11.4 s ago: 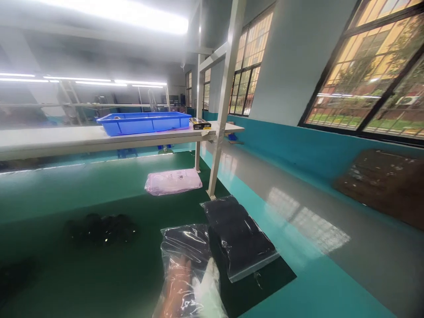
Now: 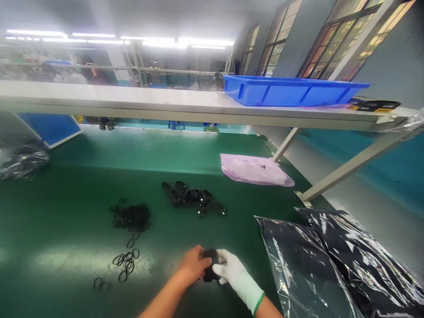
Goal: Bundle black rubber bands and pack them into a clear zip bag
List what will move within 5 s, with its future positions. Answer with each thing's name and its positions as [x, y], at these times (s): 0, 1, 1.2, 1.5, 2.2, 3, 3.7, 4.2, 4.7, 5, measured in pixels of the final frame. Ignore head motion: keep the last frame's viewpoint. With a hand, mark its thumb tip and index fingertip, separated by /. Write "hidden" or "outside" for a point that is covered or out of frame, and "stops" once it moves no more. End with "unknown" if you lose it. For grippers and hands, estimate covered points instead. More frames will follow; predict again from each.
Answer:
stack of black oval bands: [211, 265] [210, 264] [210, 263] [210, 263] [206, 261] [206, 260] [202, 264] stops
black oval band: hidden [192, 231] [190, 264] [193, 262] [199, 261] hidden hidden hidden hidden hidden
black oval band: hidden hidden hidden hidden hidden [183, 259] [191, 266] hidden hidden hidden
black oval band: hidden hidden hidden hidden hidden hidden hidden hidden [172, 197] [185, 265]
left hand: [207, 261]/[206, 258] [185, 227]/[191, 228] [178, 256]/[188, 256] [188, 280]/[196, 247] [201, 271]/[201, 245] [178, 266]/[188, 249] [190, 289]/[193, 250] [188, 267]/[189, 240] [170, 208]/[174, 201] [183, 266]/[183, 257]
right hand: [216, 270]/[212, 255] [212, 270]/[212, 257] [212, 269]/[212, 256] [213, 268]/[212, 255] [204, 269]/[211, 257] [204, 266]/[213, 253] [205, 267]/[212, 257] [200, 268]/[213, 252] [201, 269]/[217, 251] [198, 266]/[212, 254]

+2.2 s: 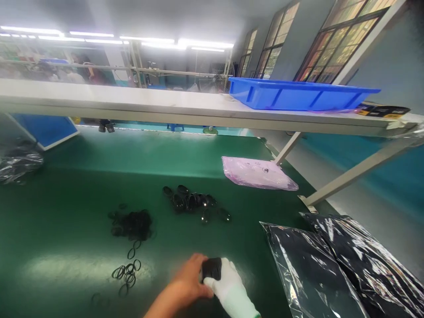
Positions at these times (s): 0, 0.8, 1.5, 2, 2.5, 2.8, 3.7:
black oval band: hidden [187, 269] [196, 277] hidden hidden hidden hidden
black oval band: hidden hidden hidden hidden [174, 203] [190, 276] [192, 278]
left hand: [207, 282]/[206, 253] [182, 278]/[192, 258] [196, 304]/[197, 260] [193, 279]/[192, 248] [173, 214]/[177, 206] [188, 278]/[187, 266] [188, 305]/[194, 258]
right hand: [210, 280]/[216, 267] [209, 277]/[218, 262] [211, 278]/[217, 266] [206, 279]/[218, 261] [207, 280]/[222, 259] [204, 276]/[217, 262] [202, 274]/[224, 255]

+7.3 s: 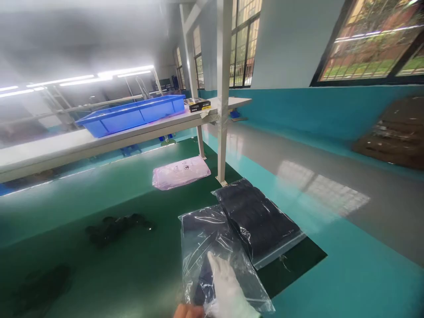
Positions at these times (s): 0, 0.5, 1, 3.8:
stack of black oval bands: [207, 281] [197, 257] [195, 254] [193, 245]
clear zip bag: [219, 263] [214, 262] [211, 257] [197, 256]
right hand: [213, 306]/[213, 255] [199, 267]/[207, 251] [196, 262]/[206, 238] [194, 258]/[195, 253]

